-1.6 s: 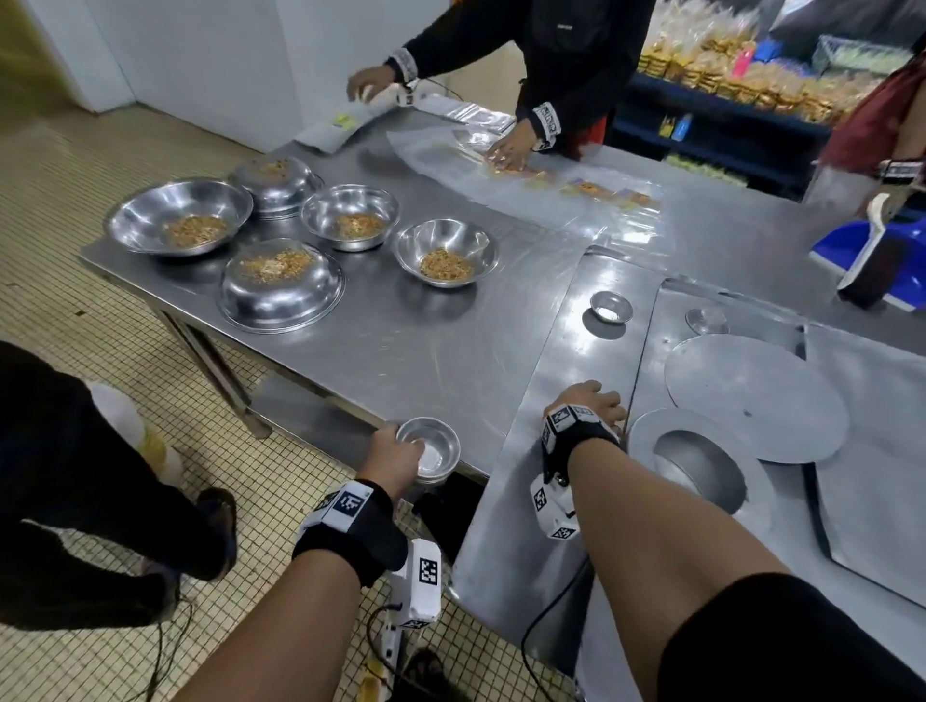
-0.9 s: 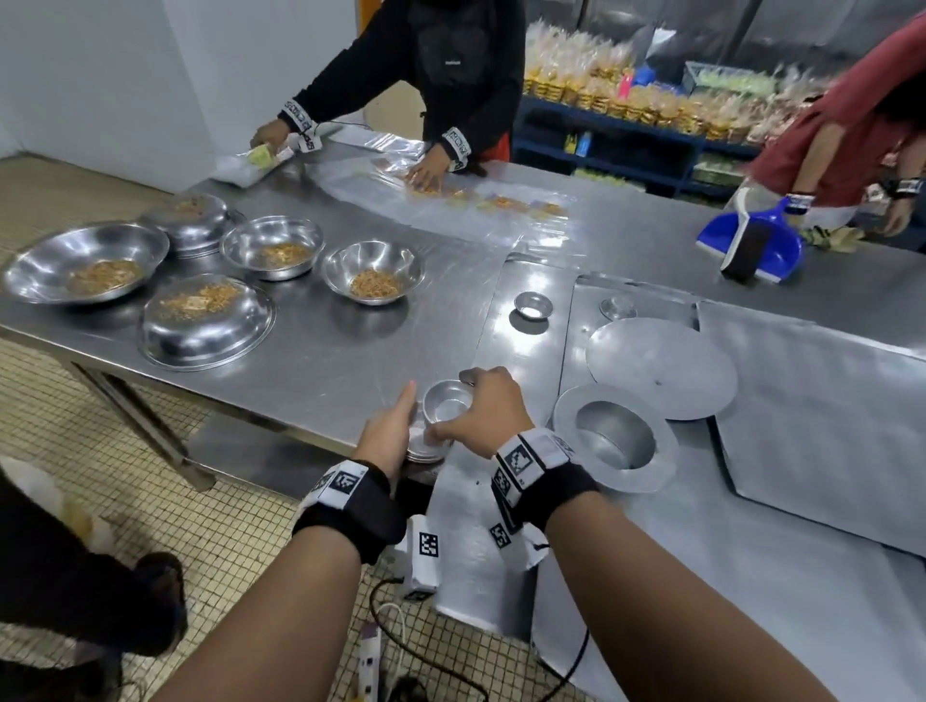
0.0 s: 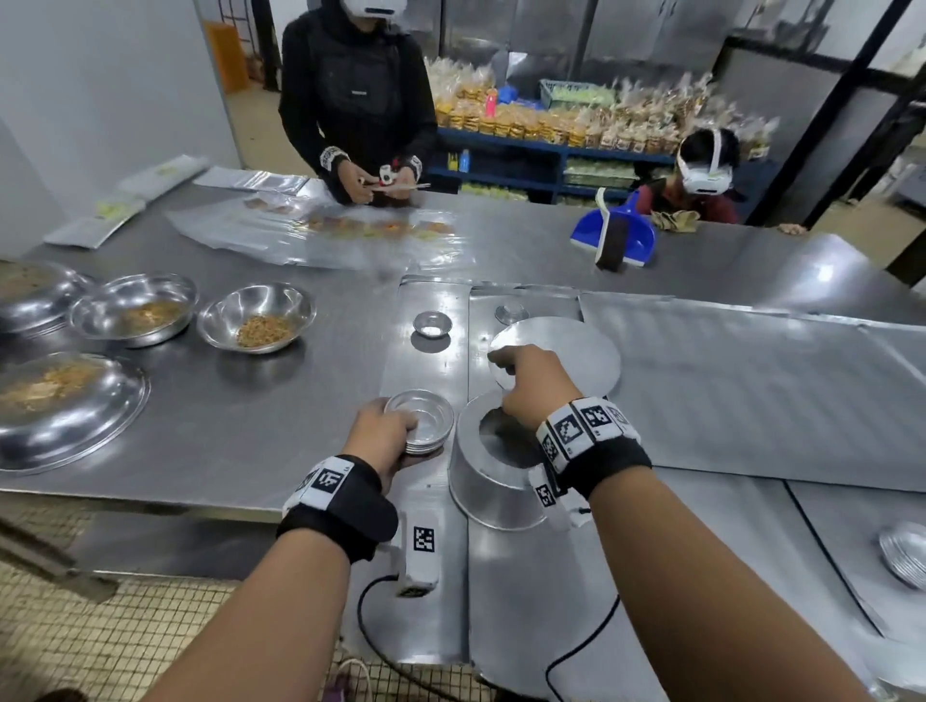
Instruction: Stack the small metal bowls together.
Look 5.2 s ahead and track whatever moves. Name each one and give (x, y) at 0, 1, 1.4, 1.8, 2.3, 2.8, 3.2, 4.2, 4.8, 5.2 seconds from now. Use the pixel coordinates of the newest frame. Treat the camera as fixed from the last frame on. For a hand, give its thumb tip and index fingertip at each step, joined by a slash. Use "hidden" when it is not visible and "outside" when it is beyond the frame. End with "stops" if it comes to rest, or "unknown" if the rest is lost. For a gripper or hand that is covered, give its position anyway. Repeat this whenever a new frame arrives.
stack of small metal bowls: (420, 421) (499, 399) (517, 402) (527, 409) (530, 395) (506, 369) (495, 348) (447, 323) (442, 329) (425, 330)
small metal bowl: (420, 417) (500, 395) (517, 398) (527, 405) (530, 389) hidden hidden hidden hidden hidden
small metal bowl: hidden hidden hidden (588, 392) (554, 354) (504, 357) (494, 345) (447, 321) hidden hidden
small metal bowl: (509, 313) (509, 313) (509, 313) (509, 313) (509, 313) (509, 313) (509, 313) (480, 284) (438, 298) (424, 324)
left hand: (413, 429)/(419, 409) (497, 400)/(497, 385) (511, 404)/(513, 386) (526, 408)/(525, 395) (521, 339)/(542, 367) (506, 364)/(503, 353) (494, 348)/(493, 335) (450, 322)/(446, 319) (441, 309)/(439, 313) (427, 331)/(420, 323)
right hand: (519, 393)/(493, 353) (554, 427)/(556, 409) (561, 464)/(564, 428) (573, 409)/(595, 366) (545, 373)/(577, 346) (536, 371)/(530, 340) (530, 332)/(528, 320) (472, 290)/(484, 269) (446, 316)/(453, 292) (443, 318)/(435, 302)

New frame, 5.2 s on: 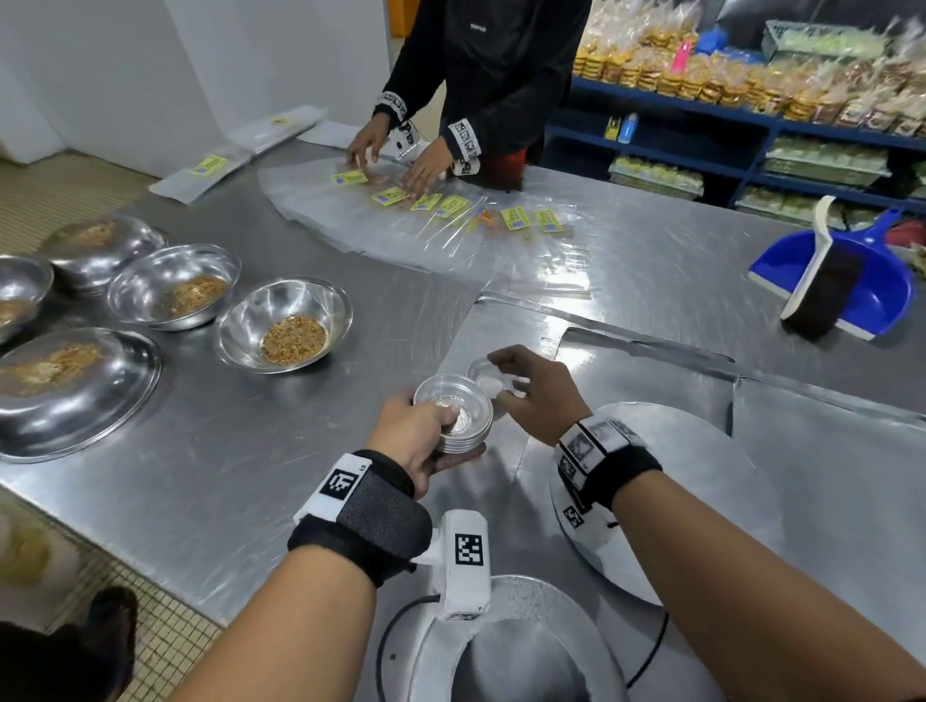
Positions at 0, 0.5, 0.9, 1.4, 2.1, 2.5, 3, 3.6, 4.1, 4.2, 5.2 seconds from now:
stack of small metal bowls: (453, 414) (406, 445) (409, 481) outside outside hidden hidden outside outside outside outside
small metal bowl: (453, 407) (416, 436) (433, 450) hidden hidden hidden hidden hidden hidden hidden hidden
small metal bowl: (491, 378) (489, 372) (491, 363) (497, 513) outside outside outside outside outside outside outside
left hand: (454, 419)/(451, 397) (419, 451)/(417, 428) (442, 428)/(441, 433) (489, 515)/(500, 517) outside outside outside outside outside outside outside
right hand: (492, 391)/(490, 362) (482, 397)/(502, 350) (476, 405)/(497, 337) (452, 613)/(502, 460) outside outside outside outside outside outside outside

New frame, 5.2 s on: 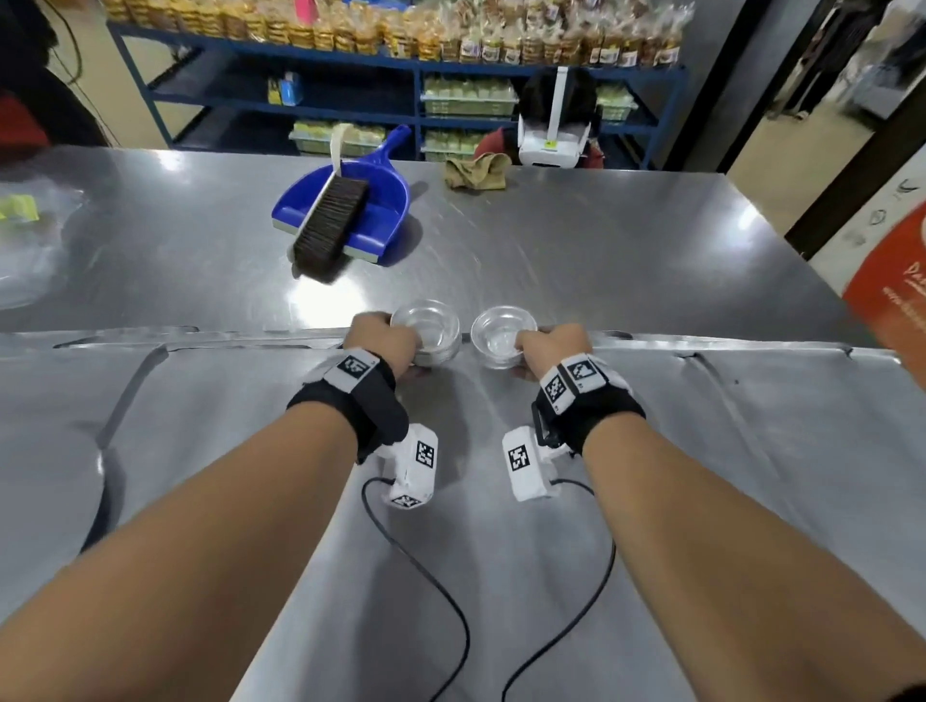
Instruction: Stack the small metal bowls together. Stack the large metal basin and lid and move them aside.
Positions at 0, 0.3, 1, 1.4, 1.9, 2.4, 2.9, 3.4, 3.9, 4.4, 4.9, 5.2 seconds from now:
stack of small metal bowls: (427, 331) (432, 302) stops
small metal bowl: (427, 327) (432, 296) (437, 292) hidden hidden hidden hidden hidden hidden hidden hidden hidden
stack of small metal bowls: (503, 336) (500, 304) (491, 303) stops
left hand: (423, 346)/(419, 335) (424, 304)/(413, 302) (437, 306)/(415, 306) (548, 370)/(525, 362) outside outside outside unknown
right hand: (512, 346)/(514, 346) (506, 301)/(517, 305) (507, 311)/(536, 312) (610, 408)/(643, 396) outside outside outside unknown

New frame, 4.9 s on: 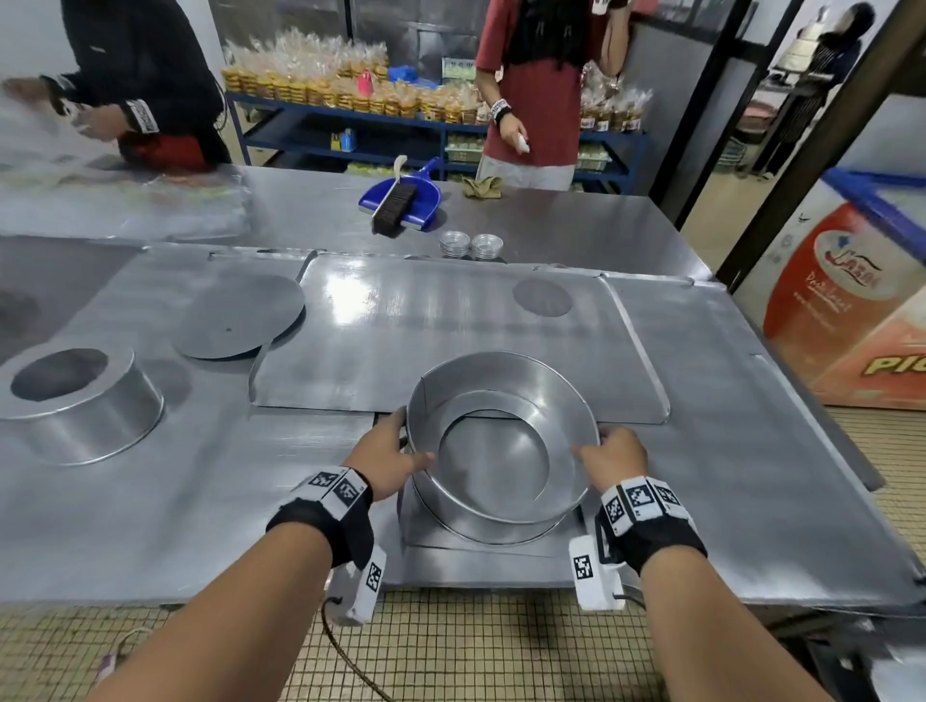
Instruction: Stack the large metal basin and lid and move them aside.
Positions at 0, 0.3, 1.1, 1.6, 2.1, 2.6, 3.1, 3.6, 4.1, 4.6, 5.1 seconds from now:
large round metal basin: (501, 446) (503, 445) (496, 468) (496, 468) (496, 468) (496, 468) (496, 468) (496, 468) (496, 468) (496, 468) (490, 448)
large flat metal disc lid: (237, 314) (237, 314) (237, 314) (237, 314) (244, 315) (231, 270) (293, 257) (452, 320) (507, 416) (507, 438) (501, 454)
left hand: (433, 457)/(429, 413) (411, 449)/(404, 420) (185, 398)/(153, 392) (207, 323)/(198, 319) (249, 309)/(221, 328) (211, 287)/(155, 285) (256, 265)/(211, 229) (408, 309)/(375, 268) (449, 361)/(439, 351) (426, 382)/(432, 392) (414, 406)/(407, 417)
right hand: (576, 451)/(576, 440) (541, 434)/(567, 428) (314, 373)/(332, 362) (280, 313)/(286, 312) (280, 316)/(296, 307) (288, 297)/(302, 272) (362, 278)/(380, 245) (528, 331)/(544, 309) (583, 400)/(588, 381) (579, 420)/(579, 411) (574, 456)/(588, 443)

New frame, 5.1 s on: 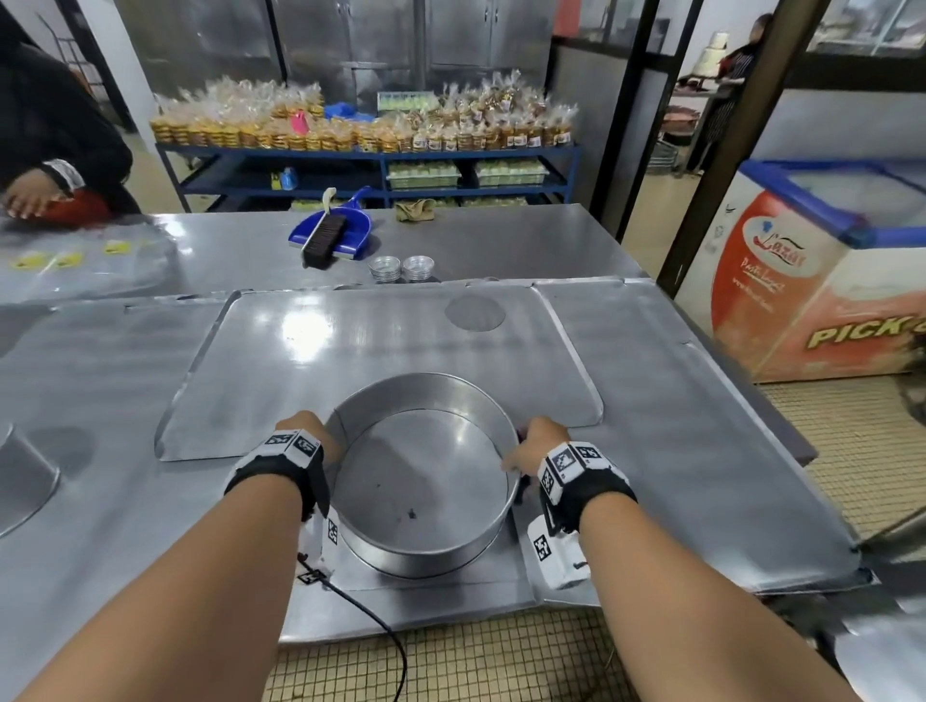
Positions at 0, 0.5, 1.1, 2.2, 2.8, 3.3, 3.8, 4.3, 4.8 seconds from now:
large round metal basin: (421, 473) (439, 398) (506, 286) (595, 226) (584, 229) (579, 240) stops
large flat metal disc lid: (420, 481) (447, 404) (503, 288) (601, 227) (591, 229) (585, 239) (598, 228) hidden hidden
left hand: (326, 442)/(316, 454) (340, 395)/(346, 398) (431, 301)/(438, 298) (572, 256)/(571, 253) (571, 234)/(566, 241) (562, 239)/(557, 243) (575, 251)/(566, 256) (463, 298)/(455, 298) (239, 377)/(232, 369)
right hand: (498, 471)/(514, 456) (532, 385)/(528, 382) (559, 343)/(557, 329) (631, 260)/(630, 251) (615, 248)/(618, 249) (607, 236)/(612, 246) (592, 256)/(604, 245) (496, 290)/(497, 288) (300, 356)/(304, 351)

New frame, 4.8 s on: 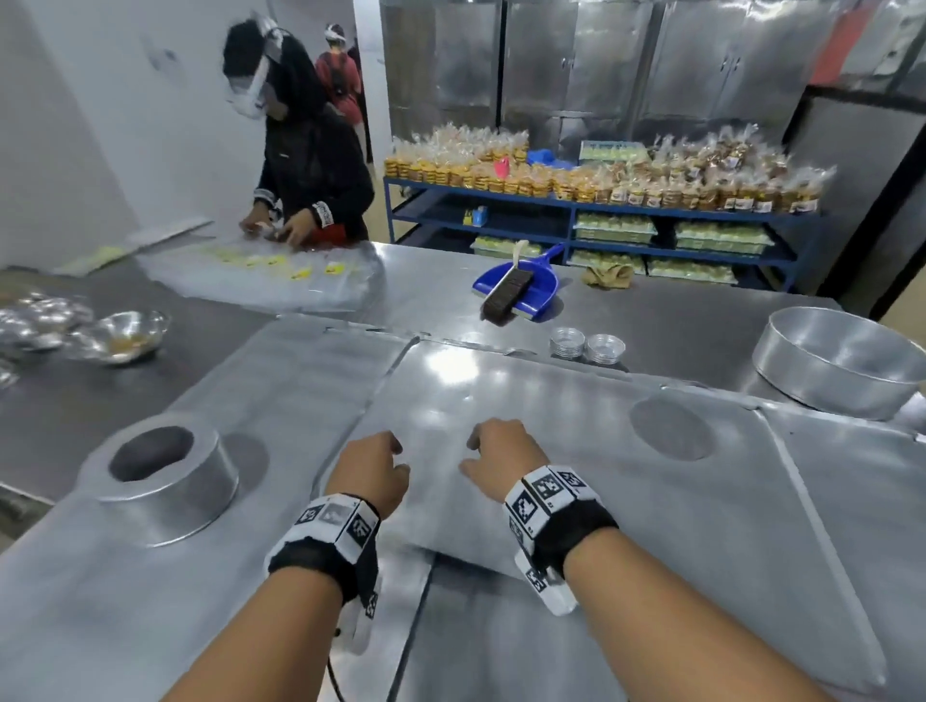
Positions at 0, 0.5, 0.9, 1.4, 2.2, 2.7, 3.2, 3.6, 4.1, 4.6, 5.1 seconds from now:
small round metal pan: (161, 475) (161, 475) (156, 474) (222, 447) (524, 540) (599, 642) (604, 686) outside outside hidden hidden
left hand: (402, 462)/(397, 446) (146, 482)/(107, 473) (121, 475)/(96, 496) (176, 459)/(148, 464) (464, 513)/(478, 525) (552, 585)/(561, 562) (541, 650)/(564, 633) (572, 635)/(546, 644) (644, 460)/(624, 453) (669, 425)/(644, 402) (669, 447)/(643, 397)
right hand: (469, 459)/(472, 449) (219, 469)/(244, 457) (177, 476)/(183, 461) (262, 425)/(282, 438) (610, 554)/(592, 532) (696, 659)/(688, 644) (708, 692)/(692, 657) (688, 682)/(693, 668) (696, 500)/(712, 500) (677, 443)/(710, 440) (673, 449)/(711, 424)

